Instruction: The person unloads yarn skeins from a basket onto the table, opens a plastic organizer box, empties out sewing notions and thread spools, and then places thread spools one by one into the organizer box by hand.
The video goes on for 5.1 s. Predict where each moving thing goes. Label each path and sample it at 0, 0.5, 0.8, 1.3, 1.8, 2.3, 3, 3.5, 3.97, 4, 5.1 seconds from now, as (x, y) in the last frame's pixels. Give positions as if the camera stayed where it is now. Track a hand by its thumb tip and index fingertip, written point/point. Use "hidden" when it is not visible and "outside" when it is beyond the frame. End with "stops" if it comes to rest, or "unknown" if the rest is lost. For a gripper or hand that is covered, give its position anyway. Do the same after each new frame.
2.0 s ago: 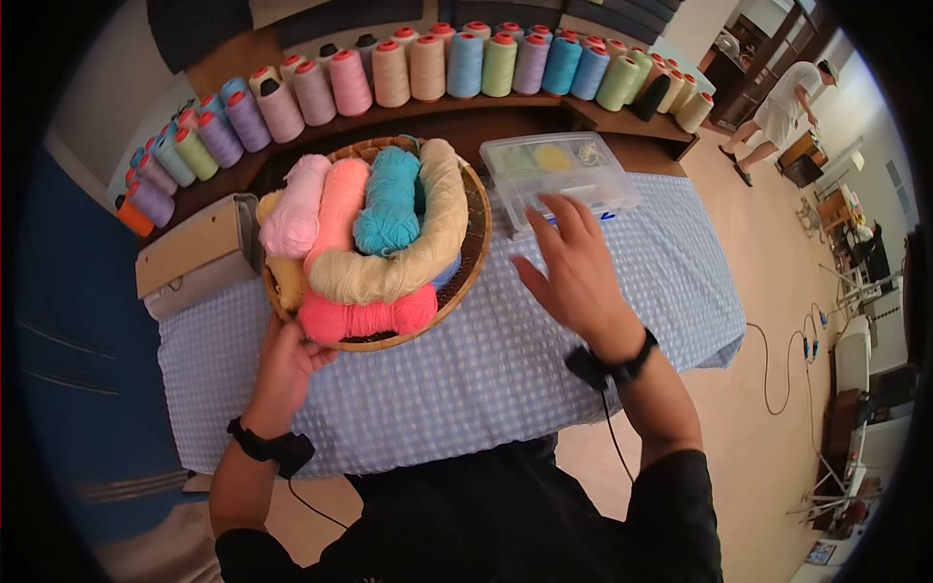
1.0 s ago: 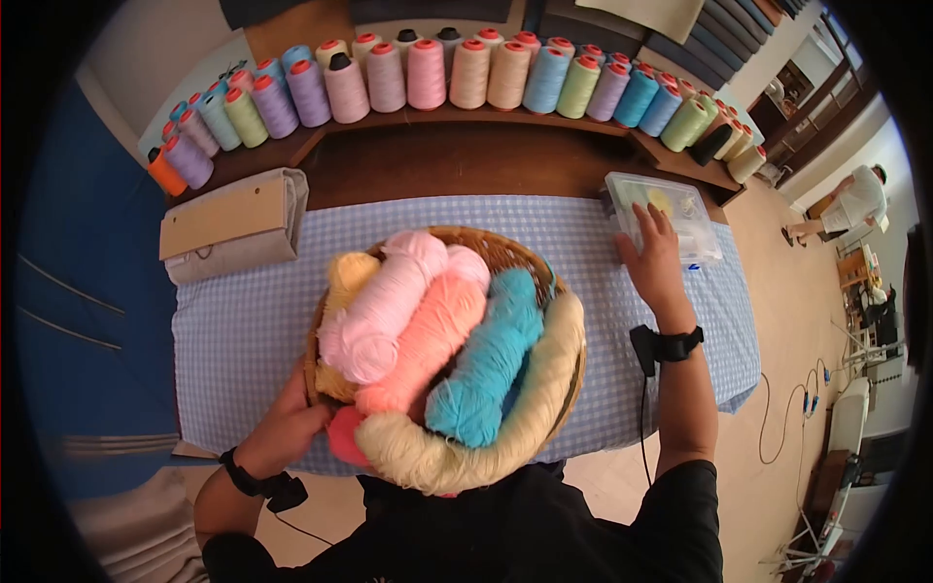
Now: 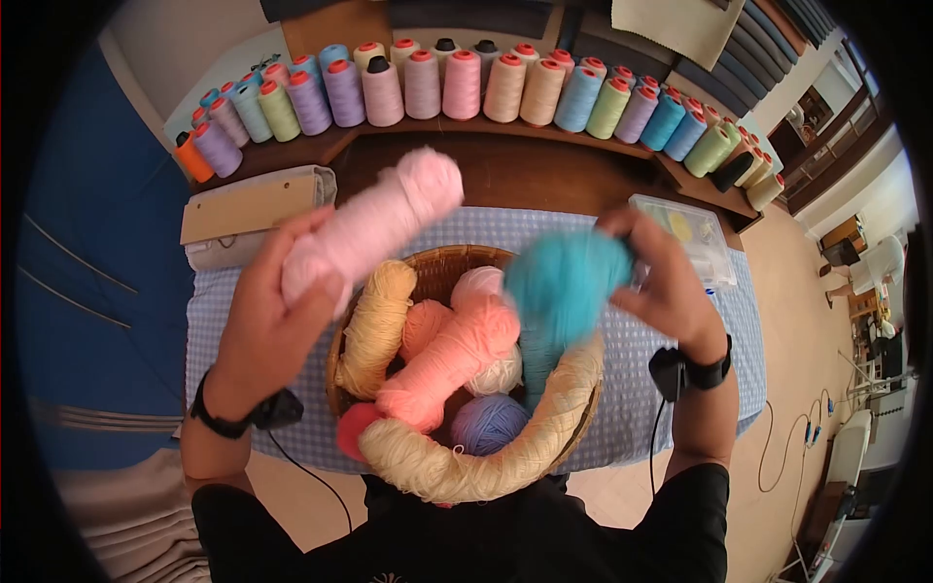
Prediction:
light pink yarn skein: (376, 226) (397, 186) (354, 211) stops
teal yarn skein: (566, 280) (547, 195) (554, 205) stops
yellow yarn skein: (375, 329) (375, 329) (375, 329) (383, 311) (356, 160) (313, 209) stops
coral yarn skein: (450, 360) (450, 360) (450, 360) (448, 369) (518, 220) (497, 242) stops
coral yarn ball: (424, 326) (424, 326) (424, 326) (424, 326) (424, 326) (435, 337) (431, 197) (438, 205) (430, 206) stops
light pink yarn ball: (481, 291) (481, 291) (481, 291) (481, 291) (481, 291) (482, 305) (514, 184) (501, 204) stops
coral yarn ball: hidden hidden hidden hidden (410, 400) (410, 400) (410, 400) (410, 400) (424, 403) (424, 402) (374, 151)
white yarn ball: (497, 370) (497, 370) (497, 370) (497, 370) (497, 370) (497, 370) (497, 370) (497, 370) (481, 375) (481, 374) (436, 149)
left hand: (341, 279)/(335, 217) (394, 212)/(378, 179) (379, 273)/(370, 223) (395, 354)/(378, 256) (358, 197)/(350, 152) (427, 334)/(436, 288) (435, 218)/(430, 195) (427, 224)/(433, 186) (436, 435)/(420, 381) (436, 433)/(421, 380) (390, 177)/(378, 141)
right hand: (600, 296)/(598, 242) (558, 227)/(583, 211) (552, 289)/(540, 238) (520, 347)/(479, 309) (558, 235)/(550, 198) (518, 319)/(478, 276) (526, 221)/(515, 158) (536, 252)/(518, 209) (507, 391)/(462, 360) (509, 391)/(463, 360) (496, 209)/(486, 180)

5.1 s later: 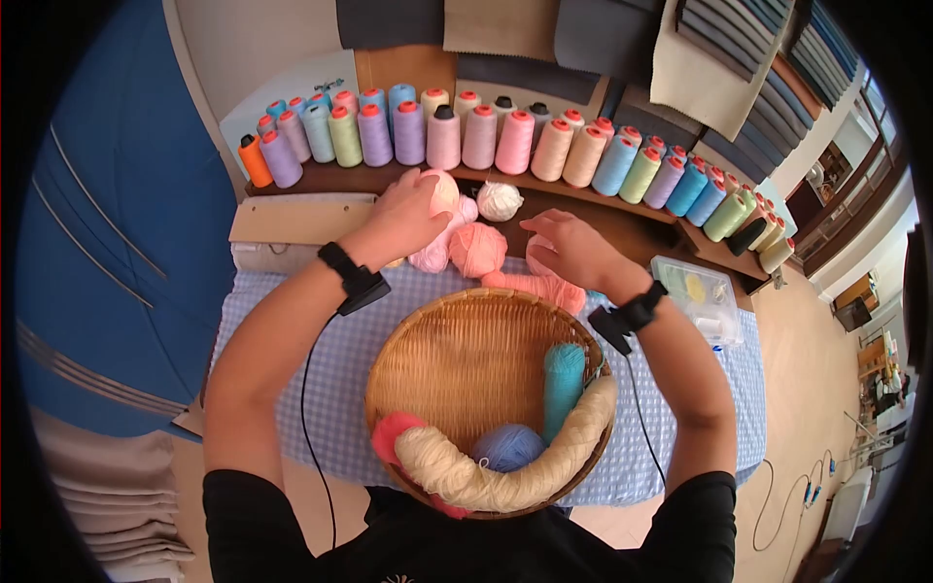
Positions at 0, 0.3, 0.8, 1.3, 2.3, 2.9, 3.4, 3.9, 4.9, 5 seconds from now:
round wicker basket: (491, 401) (491, 401) (491, 401) (491, 401) (491, 401) (491, 401) (491, 401) (491, 401) (482, 409) (459, 410)
long cream yarn hank: (520, 487) (520, 487) (516, 383) (538, 218) (587, 218) stops
hot pink yarn skein: (392, 439) (392, 439) (392, 439) (392, 439) (443, 461) (484, 194) stops
blue yarn ball: (509, 450) (509, 450) (509, 450) (509, 450) (524, 427) (522, 254) stops
teal yarn skein: (563, 389) (563, 389) (563, 389) (563, 389) (563, 389) (563, 389) (563, 389) (467, 430) (527, 203) (527, 203)
left hand: (445, 218)/(437, 183) (426, 428)/(450, 391) (433, 363)/(442, 340) (497, 237)/(490, 214) (406, 452)/(443, 432) (477, 201)/(458, 173) (473, 255)/(472, 233) (433, 413)/(459, 397) (416, 324)/(406, 278) (363, 384)/(359, 349)
right hand: (535, 259)/(529, 232) (587, 462)/(550, 429) (608, 376)/(593, 347) (592, 237)/(605, 212) (558, 448)/(497, 393) (522, 286)/(530, 215) (551, 295)/(550, 231) (569, 350)/(562, 313) (592, 378)/(585, 338) (571, 384)/(562, 345)

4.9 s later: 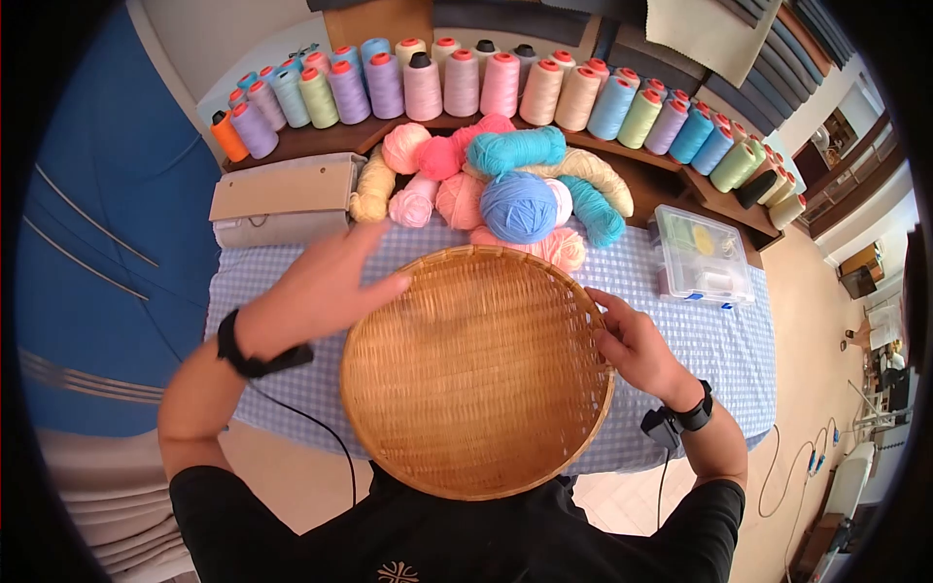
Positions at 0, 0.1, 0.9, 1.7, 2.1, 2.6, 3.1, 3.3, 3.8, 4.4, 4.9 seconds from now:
round wicker basket: (478, 373) (454, 375) (251, 315) stops
large clear organizer box: (703, 257) (703, 257) (702, 258) (667, 349) (547, 352) (549, 354) (546, 359) (553, 364) (605, 371) (616, 361) (617, 353)
green fabric square: (678, 232) (678, 232) (677, 230) (630, 312) (495, 319) (497, 316) (502, 316) (511, 320) (570, 326) (611, 318) (612, 322)
round yellow needle case: (703, 239) (703, 239) (704, 241) (676, 320) (550, 327) (551, 324) (548, 330) (554, 335) (602, 344) (646, 336) (646, 336)
white cord bundle: hidden hidden hidden (714, 325) (604, 324) (604, 322) (603, 331) (608, 341) (646, 354) (679, 358) (679, 358)
small clear plastic case: hidden hidden hidden (684, 376) (565, 383) (563, 381) (549, 390) (551, 396) (594, 399) (627, 381) (627, 381)
small pink tape roll: hidden hidden hidden hidden (588, 394) (585, 392) (573, 404) (574, 410) (605, 407) (646, 403) (646, 403)
clear divided tray: hidden hidden hidden hidden (547, 348) (545, 350) (537, 357) (543, 361) (591, 367) (621, 346) (621, 346)
left hand: (397, 286)/(385, 237) (347, 355)/(343, 317) (185, 341)/(187, 329) (424, 425)/(434, 407) (470, 416)/(496, 395) (468, 440)/(491, 420) (462, 449)/(479, 389) (470, 455)/(487, 396) (495, 429)/(528, 365) (587, 325)/(597, 305) (602, 305)/(596, 301)
right hand: (595, 337)/(586, 294) (572, 345)/(561, 302) (724, 273)/(740, 264) (731, 353)/(723, 349) (630, 363)/(635, 359) (626, 376)/(634, 342) (589, 432)/(633, 352) (587, 444)/(638, 362) (629, 437)/(663, 373) (731, 278)/(718, 287) (727, 261)/(715, 275)

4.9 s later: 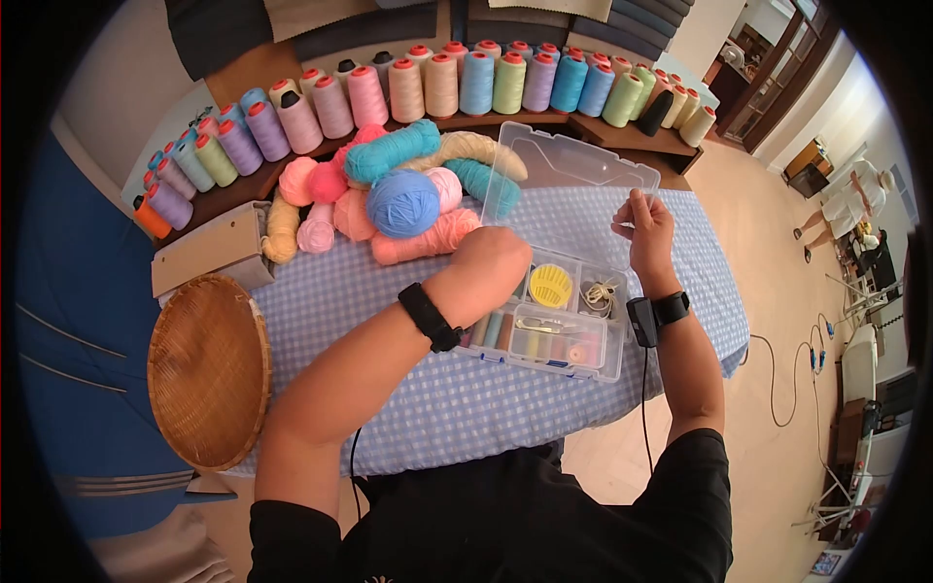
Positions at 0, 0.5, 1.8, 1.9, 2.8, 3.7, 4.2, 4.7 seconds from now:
large clear organizer box: (545, 312) (549, 300) (506, 298) stops
green fabric square: (520, 283) (345, 270) (319, 277) stops
round yellow needle case: (550, 286) (550, 286) (440, 305) (412, 322) (343, 276) stops
white cord bundle: (598, 294) (598, 294) hidden hidden (600, 293) (368, 313) (311, 314) (311, 314)
metal thread snips: (542, 325) (542, 325) (542, 325) (542, 325) (542, 325) (547, 319) (549, 317) (494, 326)
small pink tape roll: (577, 353) (577, 353) (577, 353) (577, 353) (577, 353) (575, 346) (573, 342) (516, 352)
left hand: (511, 270)/(504, 269) (342, 290)/(339, 291) (379, 315)/(334, 278) (374, 322)/(328, 284) (392, 350)/(368, 313) (355, 325)/(359, 305) (434, 360)/(430, 323) (543, 346)/(539, 300)
right hand: (635, 190)/(627, 207) (640, 190)/(635, 207) (452, 292)/(451, 284) (414, 310)/(418, 304) (601, 282)/(594, 267) (525, 308)/(514, 285) (589, 326)/(583, 307) (587, 357)/(601, 307)

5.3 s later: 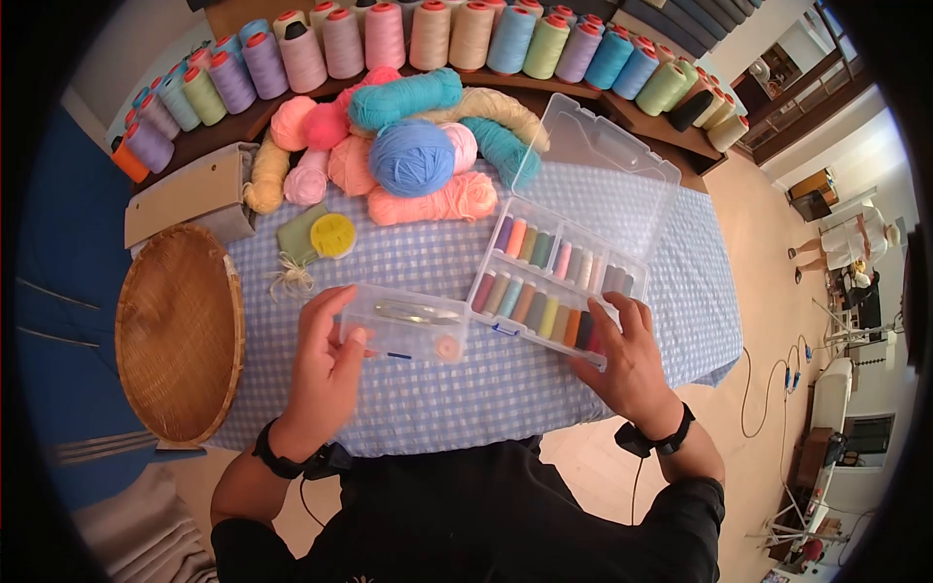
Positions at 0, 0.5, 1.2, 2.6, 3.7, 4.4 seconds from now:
small clear plastic case: (405, 325) (384, 312) (390, 336) (362, 336) (334, 355) (311, 354)
metal thread snips: (415, 313) (395, 296) hidden hidden (378, 257) (378, 257)
small pink tape roll: (448, 347) (427, 310) hidden hidden hidden (370, 293)
left hand: (361, 337)/(356, 290) (368, 352)/(358, 298) (380, 361)/(383, 316) (343, 320)/(327, 305) (300, 358)/(284, 340) (289, 391)/(280, 381)
right hand: (582, 361)/(595, 301) (547, 359)/(532, 315) (419, 350)/(401, 318) (397, 352)/(387, 344) (394, 347)/(395, 342) (375, 301)/(373, 290)

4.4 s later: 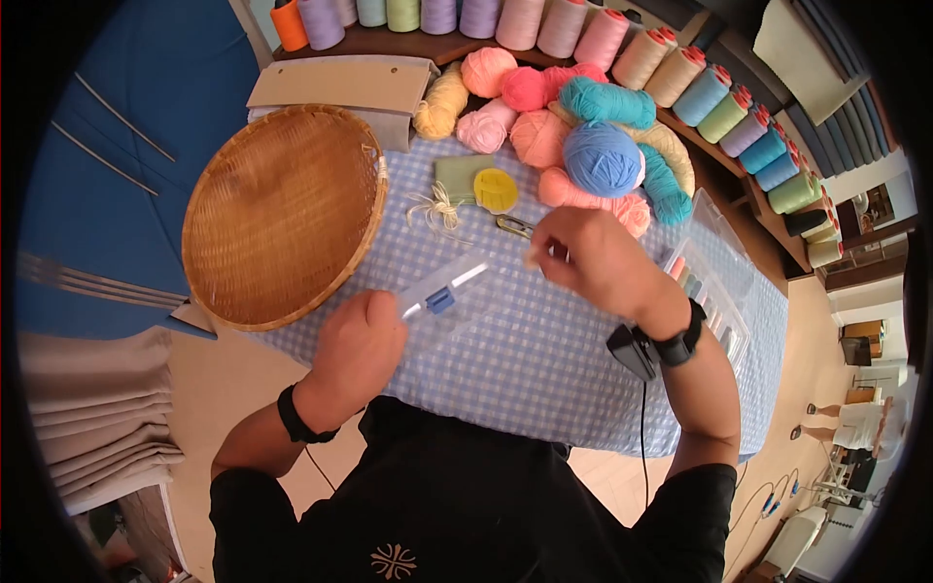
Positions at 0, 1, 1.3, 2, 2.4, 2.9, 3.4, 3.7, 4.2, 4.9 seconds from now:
large clear organizer box: (700, 309) (700, 309) (700, 309) (700, 309) (700, 309) (695, 333) (713, 334) (734, 317) (769, 306) (770, 300)
small clear plastic case: (442, 291) (420, 267) (424, 257) (416, 267) stops
small pink tape roll: (532, 259) (475, 224) stops
clear divided tray: (700, 306) (700, 306) (695, 319) (773, 303) (756, 370) (769, 372) (769, 372) hidden hidden hidden
bunch of small colorful thread spools: (700, 299) (700, 299) (700, 299) (700, 299) (700, 299) (696, 330) (715, 332) (734, 317) (715, 293) (670, 285)
left hand: (392, 319)/(389, 305) (403, 330)/(403, 279) (401, 308)/(404, 269) (477, 336)/(487, 299) (529, 349)/(550, 311) (623, 326)/(630, 319) (636, 299)/(642, 292) (686, 333)/(708, 318) (712, 373)/(741, 370) (678, 353)/(702, 328)
right hand: (537, 269)/(540, 258) (680, 324)/(682, 315) (713, 343)/(717, 333) (774, 355)/(775, 354) (755, 387)/(755, 394) (751, 312)/(741, 313) (782, 350)/(765, 345) (802, 352)/(783, 345) (782, 364)/(784, 354) (772, 348)/(781, 349)

